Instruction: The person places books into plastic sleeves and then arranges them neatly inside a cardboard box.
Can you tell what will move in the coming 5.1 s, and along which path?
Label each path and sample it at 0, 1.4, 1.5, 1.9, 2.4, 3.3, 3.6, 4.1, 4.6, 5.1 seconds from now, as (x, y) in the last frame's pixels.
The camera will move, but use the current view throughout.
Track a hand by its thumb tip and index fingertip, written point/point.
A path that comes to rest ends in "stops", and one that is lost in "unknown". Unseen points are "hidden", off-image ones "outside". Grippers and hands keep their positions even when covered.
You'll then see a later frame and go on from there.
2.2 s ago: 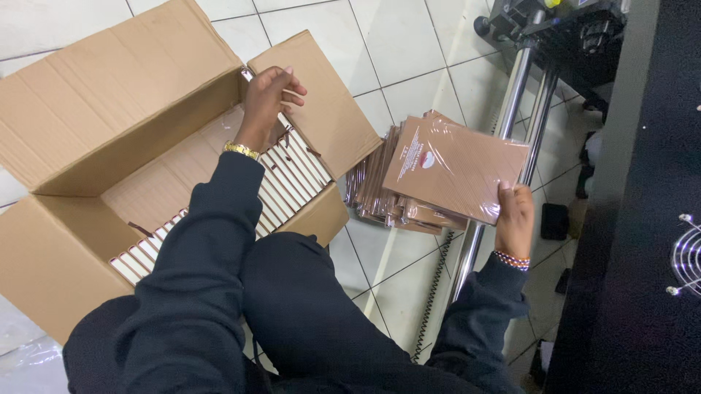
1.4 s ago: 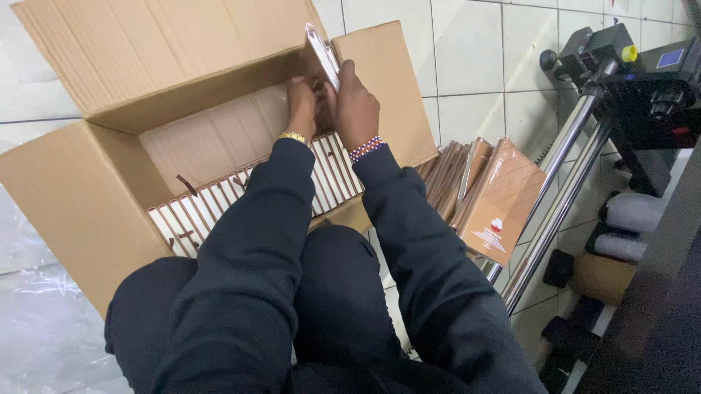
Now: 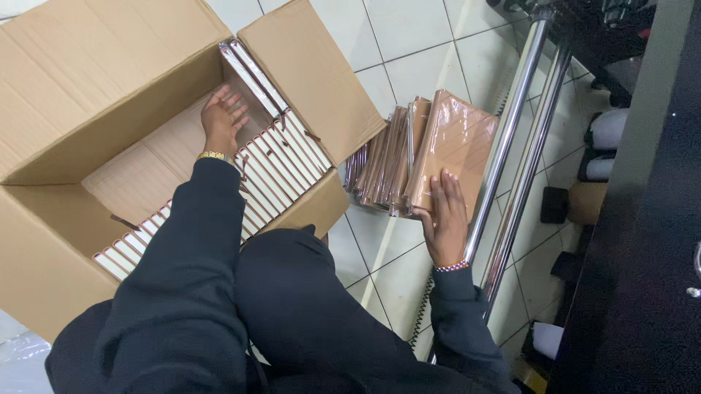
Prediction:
brown book in plastic sleeve: (456, 156) (449, 178) (427, 171) (260, 76) (230, 72) (240, 82) stops
brown book in plastic sleeve: hidden hidden hidden (433, 149) (433, 149) (443, 155) (446, 154) (444, 155) (232, 78) (237, 87)
left hand: (225, 101)/(228, 84) (242, 98)/(241, 78) (240, 99)/(241, 78) (179, 86)/(218, 80) (227, 78)/(224, 78) (254, 89)/(223, 79) (253, 89)/(222, 79) (224, 82)/(223, 78) (190, 91)/(217, 101) (231, 90)/(225, 92)
right hand: (415, 209)/(433, 178) (454, 140)/(453, 119) (443, 124)/(453, 111) (263, 33)/(294, 17) (223, 95)/(214, 52) (453, 144)/(471, 99) (462, 133)/(481, 102) (492, 128)/(495, 134) (259, 90)/(272, 88) (257, 152)/(254, 127)

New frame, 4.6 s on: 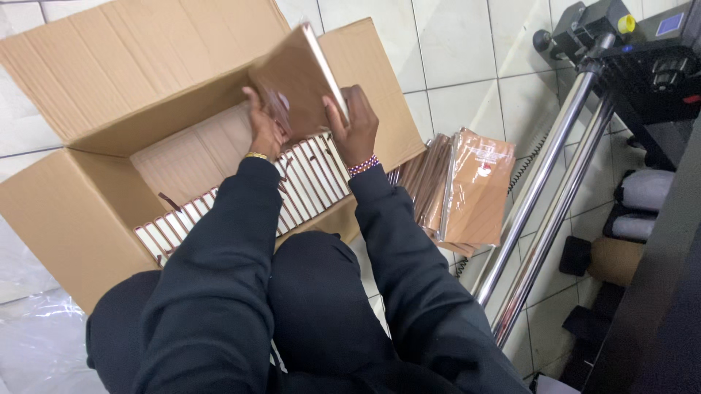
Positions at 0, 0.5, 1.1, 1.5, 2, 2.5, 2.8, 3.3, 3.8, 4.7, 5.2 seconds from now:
brown book in plastic sleeve: (478, 188) (478, 188) (478, 188) (477, 189) (484, 190) (407, 121) (298, 110) (270, 90) (276, 99) (277, 92) (277, 92)
left hand: (250, 91)/(269, 103) (285, 95)/(278, 97) (282, 90)/(273, 92) (284, 90)/(275, 92) (285, 93)/(273, 93) (265, 89)/(274, 96) (248, 88)/(269, 91) (277, 96)/(271, 97) (276, 93)/(267, 100) (277, 88)/(267, 94) (281, 92)/(269, 98)
right hand: (322, 101)/(333, 101) (305, 157)/(308, 134) (465, 176)/(489, 125) (476, 202)/(506, 203) (500, 223)/(512, 228) (468, 140)/(474, 147) (322, 77)/(336, 76) (278, 121)/(288, 85) (310, 195)/(298, 171) (455, 187)/(487, 137) (463, 158)/(465, 140)

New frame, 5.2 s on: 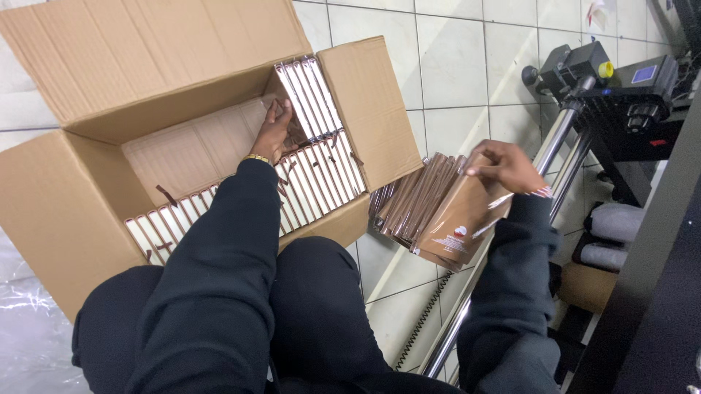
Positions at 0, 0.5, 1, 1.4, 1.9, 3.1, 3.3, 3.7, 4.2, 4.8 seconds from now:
brown book in plastic sleeve: (464, 213) (318, 120) (270, 88) (285, 104) (290, 98) stops
brown book in plastic sleeve: hidden (455, 206) (455, 206) (455, 206) (460, 208) (297, 119) (285, 106) (269, 96) (260, 90) (277, 104)
left hand: (289, 97)/(274, 101) (224, 97)/(266, 103) (274, 102)/(272, 105) (272, 94)/(263, 100) (272, 91)/(261, 98) (229, 94)/(262, 89) (248, 89)/(276, 106) (266, 94)/(275, 97) (269, 110)/(274, 116) (256, 102)/(259, 109)
right hand: (463, 179)/(465, 162) (368, 79)/(376, 82) (277, 118)/(280, 92) (326, 203)/(327, 183) (464, 194)/(495, 170) (329, 77)/(349, 76) (298, 73)/(313, 66) (272, 96)/(275, 87) (269, 119)/(287, 87) (351, 202)/(354, 180)

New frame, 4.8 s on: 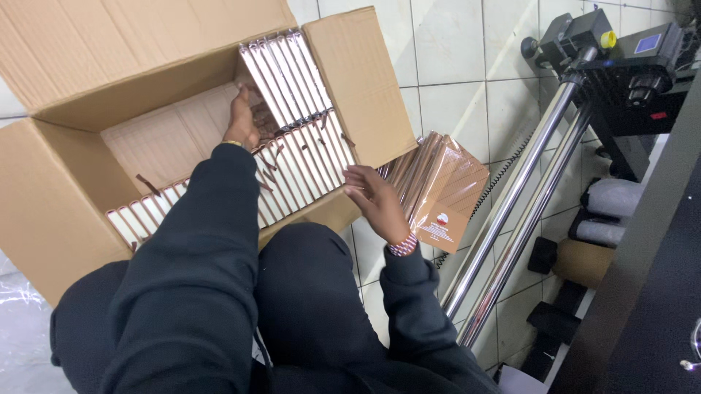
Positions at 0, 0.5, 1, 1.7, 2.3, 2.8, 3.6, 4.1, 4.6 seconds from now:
brown book in plastic sleeve: (451, 195) (452, 194) (455, 194) (449, 193) (446, 194) (451, 207) (247, 69) (270, 63) (258, 95)
left hand: (241, 84)/(245, 91) (250, 88)/(254, 93) (257, 79)/(248, 69) (269, 72)/(250, 64) (269, 70)/(251, 64) (267, 72)/(251, 64) (243, 74)/(254, 81) (228, 72)/(239, 67) (233, 74)/(257, 72)
right hand: (343, 190)/(346, 166) (450, 176)/(485, 151) (469, 187)/(477, 190) (457, 214)/(463, 225) (435, 249)/(419, 259) (423, 249)/(427, 238) (258, 120)/(267, 84) (263, 116)/(276, 112) (269, 142)/(274, 104)

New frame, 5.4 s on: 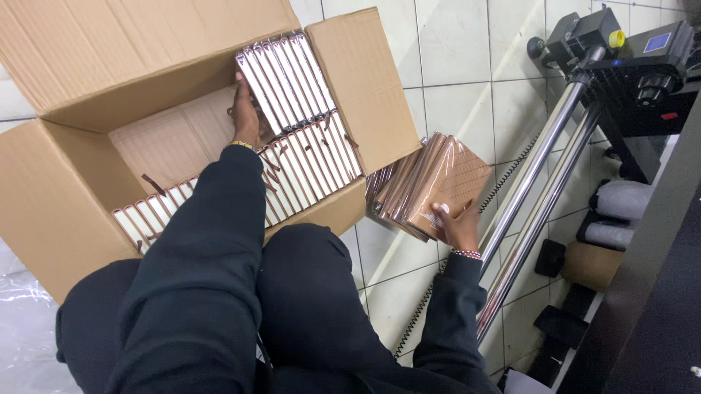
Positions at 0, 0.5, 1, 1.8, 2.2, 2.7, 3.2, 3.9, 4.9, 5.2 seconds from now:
brown book in plastic sleeve: (449, 188) (451, 189) (443, 208) (294, 112) (231, 127) (246, 84) (247, 92) (252, 89) stops
brown book in plastic sleeve: hidden hidden hidden (444, 187) (444, 187) (444, 187) (444, 187) (447, 182) (445, 209) (362, 136)
left hand: (237, 74)/(248, 80) (245, 69)/(252, 77) (246, 66)/(260, 79) (201, 80)/(240, 92) (222, 98)/(242, 107) (232, 76)/(247, 90) (222, 69)/(252, 84) (250, 63)/(242, 74) (234, 49)/(242, 61) (204, 71)/(237, 82)
right hand: (434, 204)/(464, 203) (431, 209)/(469, 208) (434, 233)/(449, 241) (262, 155)/(282, 139) (250, 151)/(252, 121) (260, 146)/(270, 116) (335, 204)/(332, 193) (444, 178)/(475, 178) (467, 219)/(470, 199) (385, 167)/(396, 143)

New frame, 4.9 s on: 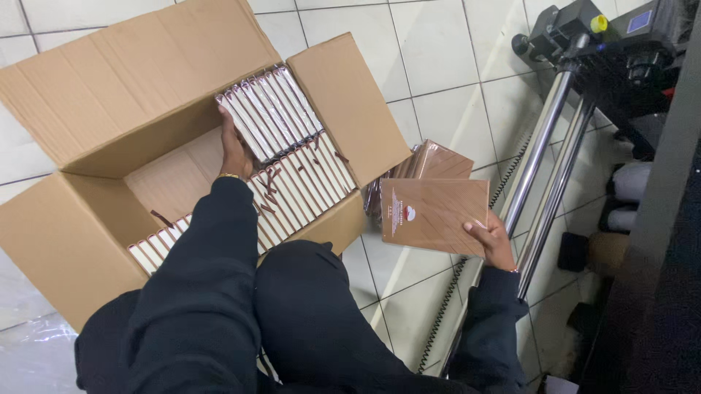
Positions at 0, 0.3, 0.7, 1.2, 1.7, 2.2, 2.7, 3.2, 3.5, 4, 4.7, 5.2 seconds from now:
brown book in plastic sleeve: (435, 216) (334, 157) (208, 145) (233, 135) stops
brown book in plastic sleeve: (446, 164) (446, 164) (446, 164) (446, 164) (446, 164) (432, 189) (426, 214) (393, 191) (249, 138) (219, 130) (225, 140) (225, 140)
left hand: (218, 93)/(231, 102) (197, 116)/(230, 121) (191, 118)/(239, 122) (216, 131)/(233, 150) (210, 115)/(232, 129) (206, 121)/(234, 120) (208, 119)/(236, 117) (214, 119)/(228, 131) (176, 119)/(214, 133) (199, 122)/(235, 136) (203, 119)/(225, 118) (200, 120)/(225, 119)
right hand: (459, 224)/(461, 203) (365, 183)/(373, 159) (220, 172)/(224, 142) (260, 215)/(254, 187) (359, 202)/(359, 190) (430, 177)/(467, 160) (442, 209)/(466, 211) (440, 199)/(436, 178) (292, 163)/(295, 141) (224, 194)/(226, 160) (334, 222)/(334, 215) (433, 183)/(450, 158)

